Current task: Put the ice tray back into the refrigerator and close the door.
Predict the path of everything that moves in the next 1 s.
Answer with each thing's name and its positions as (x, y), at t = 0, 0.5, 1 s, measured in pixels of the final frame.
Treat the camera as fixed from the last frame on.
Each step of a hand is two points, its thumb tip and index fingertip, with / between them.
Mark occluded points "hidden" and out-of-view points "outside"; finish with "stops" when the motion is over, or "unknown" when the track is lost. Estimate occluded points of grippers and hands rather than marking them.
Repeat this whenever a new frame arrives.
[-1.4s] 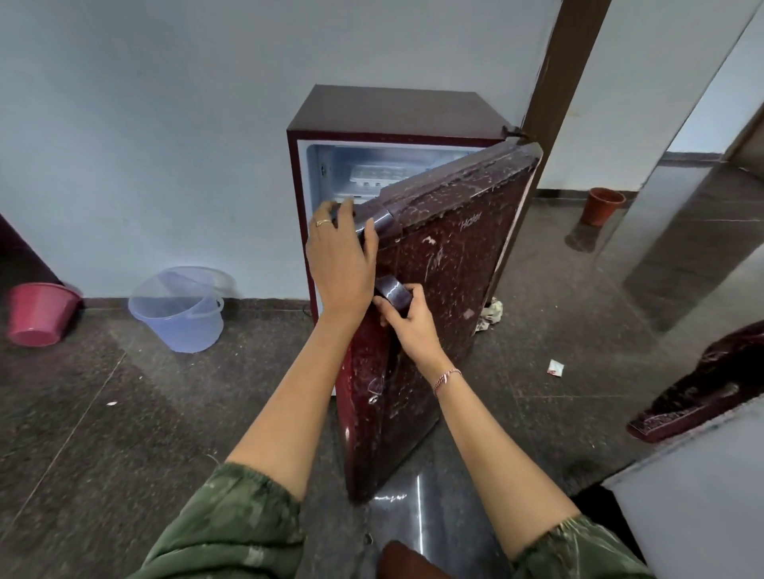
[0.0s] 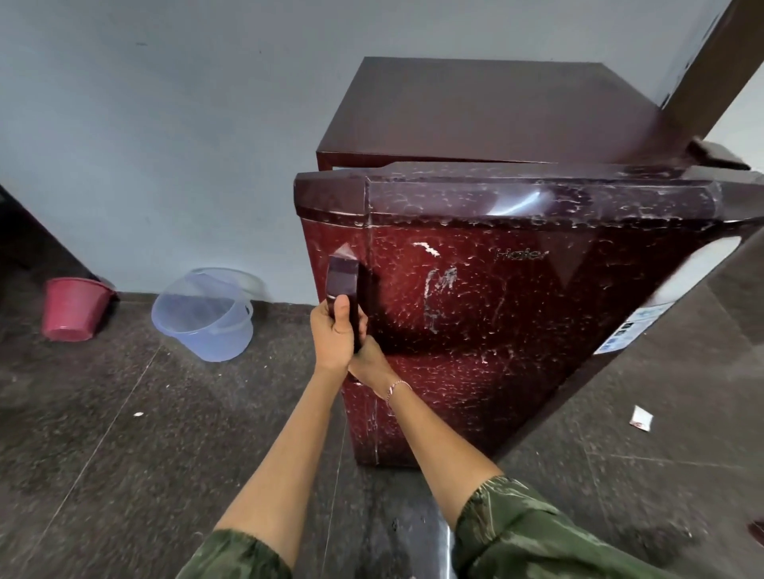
left hand: (347, 284)/(363, 319) (340, 265)/(361, 299) (334, 271)/(353, 286)
right hand: (335, 350)/(336, 350) (339, 340)/(340, 334) (346, 333)/(344, 336)

